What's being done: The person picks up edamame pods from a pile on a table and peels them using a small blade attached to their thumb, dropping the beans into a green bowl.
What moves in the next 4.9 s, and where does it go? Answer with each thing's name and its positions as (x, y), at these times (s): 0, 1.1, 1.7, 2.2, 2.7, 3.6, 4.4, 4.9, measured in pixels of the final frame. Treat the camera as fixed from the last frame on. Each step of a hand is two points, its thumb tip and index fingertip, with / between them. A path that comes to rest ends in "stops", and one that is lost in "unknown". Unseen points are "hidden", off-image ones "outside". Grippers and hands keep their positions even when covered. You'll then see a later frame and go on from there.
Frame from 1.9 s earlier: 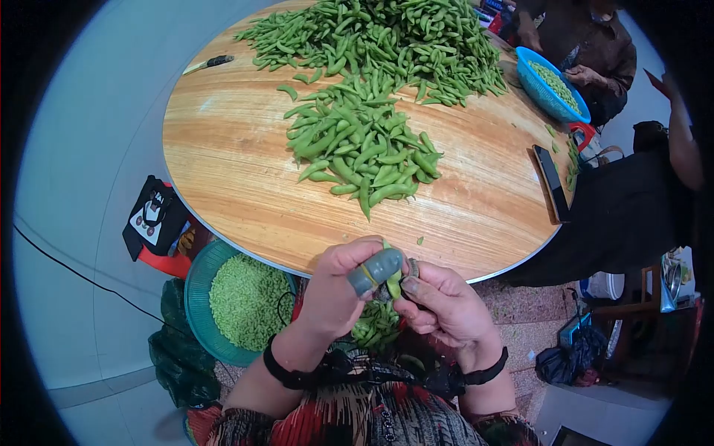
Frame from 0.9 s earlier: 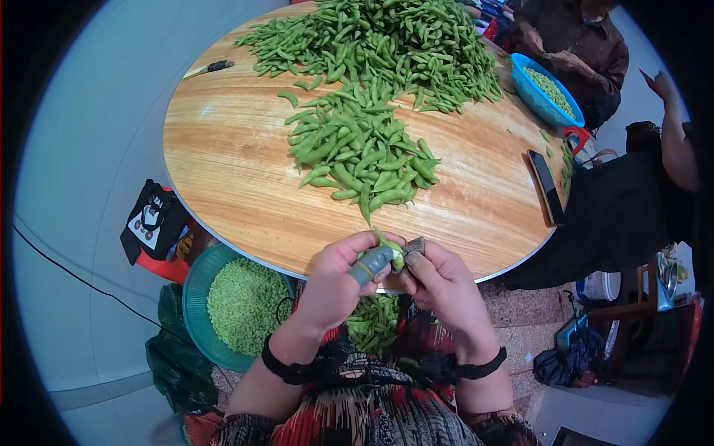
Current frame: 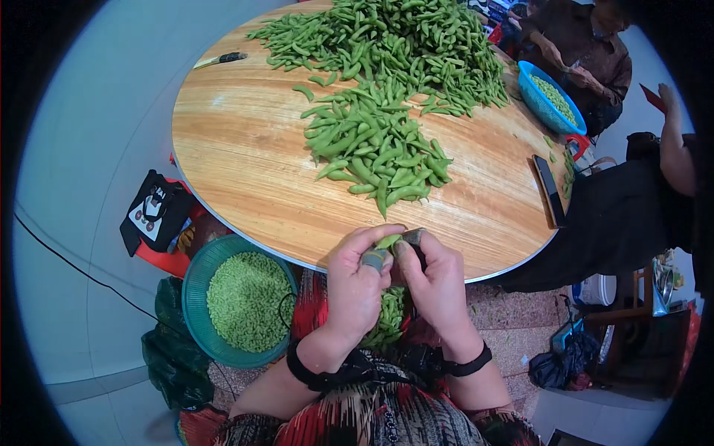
small black-handled blade: (413, 240) (379, 173) (410, 206) (417, 223) (425, 233) (421, 244) (433, 249) (423, 257)
green edamame pod: (382, 200) (378, 198) (372, 209) (399, 232) (393, 230) (396, 253) (405, 255) (396, 254)
green edamame pod: hidden hidden (396, 260) (386, 211) stops
left hand: (385, 254)/(394, 227) (349, 251)/(354, 224) (377, 224)/(383, 208) (387, 223)/(385, 215) (397, 245)/(395, 228) (375, 249)/(383, 232) (402, 275)/(403, 255) (390, 275)/(389, 258)
right hand: (399, 247)/(403, 253) (397, 189)/(396, 183) (392, 216)/(391, 226) (417, 231)/(417, 251) (416, 245)/(416, 256) (402, 256)/(408, 251) (417, 261)/(419, 263) (407, 269)/(412, 266)

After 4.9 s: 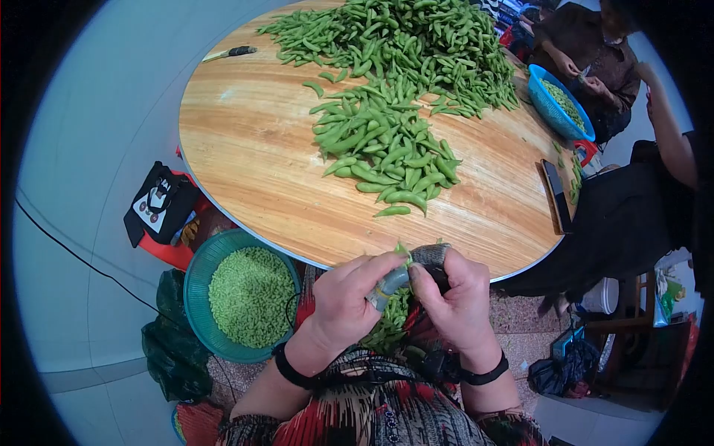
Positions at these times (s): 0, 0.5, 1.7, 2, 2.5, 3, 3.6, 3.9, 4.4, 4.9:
small black-handled blade: (431, 258) (424, 218) (436, 259) (435, 249) (462, 175) (454, 249) (428, 280) (434, 255) (444, 179) (434, 267)
green edamame pod: (393, 211) (393, 211) (416, 279) (404, 257) (422, 287) hidden hidden hidden hidden hidden
green edamame pod: hidden hidden hidden hidden (453, 174) (423, 275) (413, 288) (402, 254) (415, 283) hidden
green edamame pod: hidden hidden hidden hidden hidden hidden hidden hidden (449, 167) (418, 273)
left hand: (396, 275)/(396, 258) (241, 265)/(240, 262) (420, 268)/(422, 262) (417, 270)/(422, 250) (408, 291)/(438, 269) (416, 273)/(421, 262) (416, 278)/(417, 276) (406, 271)/(405, 246) (410, 274)/(420, 251) (403, 261)/(416, 242)
right hand: (414, 270)/(419, 267) (415, 233)/(421, 221) (431, 267)/(429, 285) (427, 261)/(426, 278) (459, 181)/(469, 181) (449, 260)/(442, 277) (426, 282)/(415, 291) (424, 268)/(421, 281) (442, 194)/(449, 187) (432, 277)/(425, 295)

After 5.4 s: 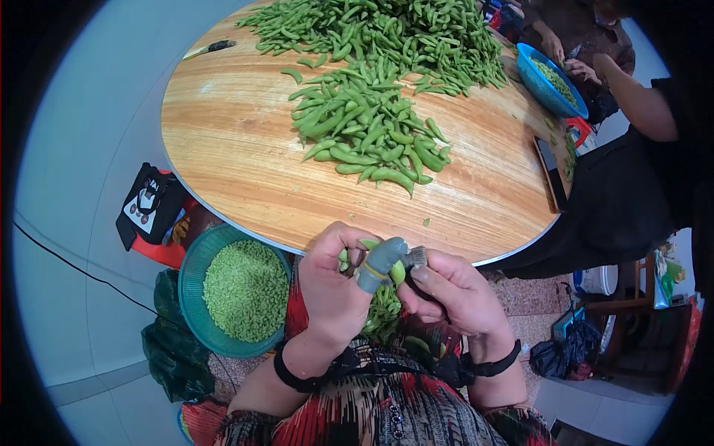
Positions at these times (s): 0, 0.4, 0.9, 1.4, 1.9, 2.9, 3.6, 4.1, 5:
small black-handled blade: (416, 260) (414, 260) (416, 234) (431, 179) (430, 235) (414, 245) (392, 204) (425, 217) (432, 234)
green edamame pod: (394, 266) (395, 271) (381, 223) (395, 256) hidden hidden hidden hidden hidden
green edamame pod: hidden hidden (424, 178) (422, 180) (409, 244) (397, 257) (371, 215) (398, 251) (390, 200)
left hand: (390, 251)/(372, 252) (394, 256)/(389, 252) (388, 246)/(386, 216) (381, 244)/(398, 237) (396, 233)/(401, 222) (396, 246)/(398, 241) (364, 224)/(373, 193) (384, 257)/(394, 233) (390, 229)/(405, 210)
right hand: (415, 267)/(412, 297) (411, 269)/(408, 293) (403, 247)/(403, 263) (429, 188)/(439, 186) (420, 247)/(413, 259) (409, 260)/(404, 279) (383, 217)/(393, 220) (414, 233)/(418, 235) (428, 250)/(419, 258)

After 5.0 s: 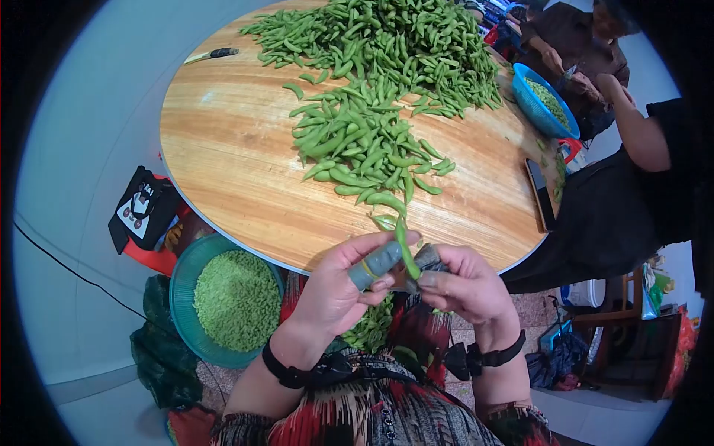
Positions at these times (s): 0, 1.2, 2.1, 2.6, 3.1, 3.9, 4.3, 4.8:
small black-handled blade: (427, 259) (423, 242) (401, 265) (410, 261) (415, 254) (408, 266) (411, 252) (404, 270)
green edamame pod: (385, 222) (385, 222) (385, 222) (385, 222) (385, 222) (385, 222) (385, 222) (386, 293)
green edamame pod: (406, 250) (396, 222) (368, 248) (373, 250) (381, 249) (366, 260) (387, 250) hidden
left hand: (388, 254)/(403, 235) (390, 248)/(383, 217) (375, 252)/(378, 243) (398, 276)/(397, 263) (397, 270)/(397, 250) (386, 265)/(386, 254) (369, 267)/(371, 244) (206, 278)/(208, 265)
right hand: (423, 273)/(414, 280) (417, 249)/(414, 247) (409, 267)/(400, 295) (403, 270)/(390, 278) (410, 263)/(402, 275) (396, 275)/(403, 284) (399, 259)/(391, 271) (405, 292)/(416, 278)

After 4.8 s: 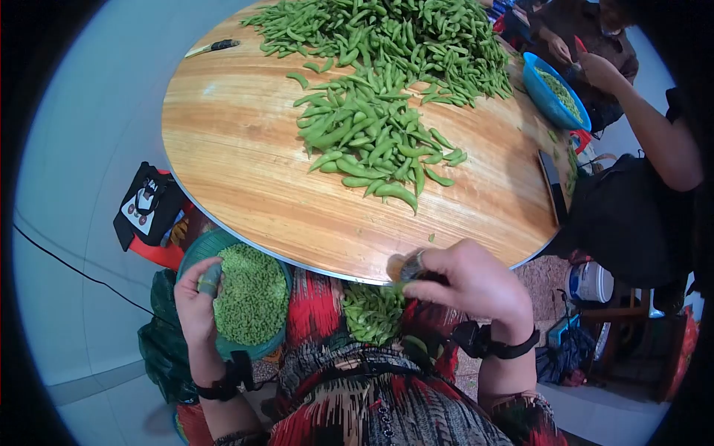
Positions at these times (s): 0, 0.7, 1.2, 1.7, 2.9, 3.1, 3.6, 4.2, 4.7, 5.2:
small black-handled blade: (415, 266) (436, 231) (428, 266) (429, 253) (382, 234) (403, 221) (442, 221) (431, 229) (398, 177) (424, 204)
curved green edamame pod: (397, 192) (393, 248) (405, 273) (412, 266) (372, 215) (374, 213) (397, 262) (437, 278) hidden hidden
left hand: (210, 274)/(212, 261) (385, 265)/(395, 243) (398, 257)/(401, 255) (413, 247)/(418, 245) (360, 208)/(365, 197) (363, 211)/(365, 195) (395, 263)/(389, 221) (409, 285)/(414, 257) (340, 227)/(345, 224) (387, 239)/(392, 205)
right hand: (416, 290)/(427, 274) (416, 257)/(409, 248) (428, 274)/(416, 292) (425, 267)/(411, 277) (377, 257)/(387, 253) (385, 233)/(385, 239) (443, 220)/(425, 224) (422, 246)/(417, 228) (404, 204)/(405, 185) (412, 221)/(417, 216)

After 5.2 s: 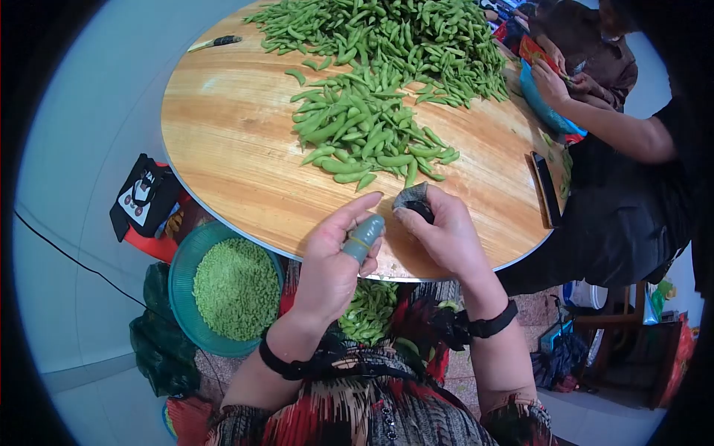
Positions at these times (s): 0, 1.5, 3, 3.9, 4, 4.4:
small black-handled blade: (414, 198) (406, 249) (427, 253) (411, 239) (406, 241) (437, 227)
green edamame pod: hidden (389, 252) (400, 233) (384, 221) (380, 221) (385, 240)
left hand: (374, 230)/(381, 197) (378, 258)/(376, 242) (388, 243)/(396, 227) (385, 242)/(390, 222) (379, 240)/(386, 218) (376, 251)/(389, 215)
right hand: (401, 215)/(406, 210) (410, 258)/(402, 277) (432, 259)/(420, 284) (400, 246)/(398, 263) (398, 246)/(399, 259) (433, 228)/(418, 243)

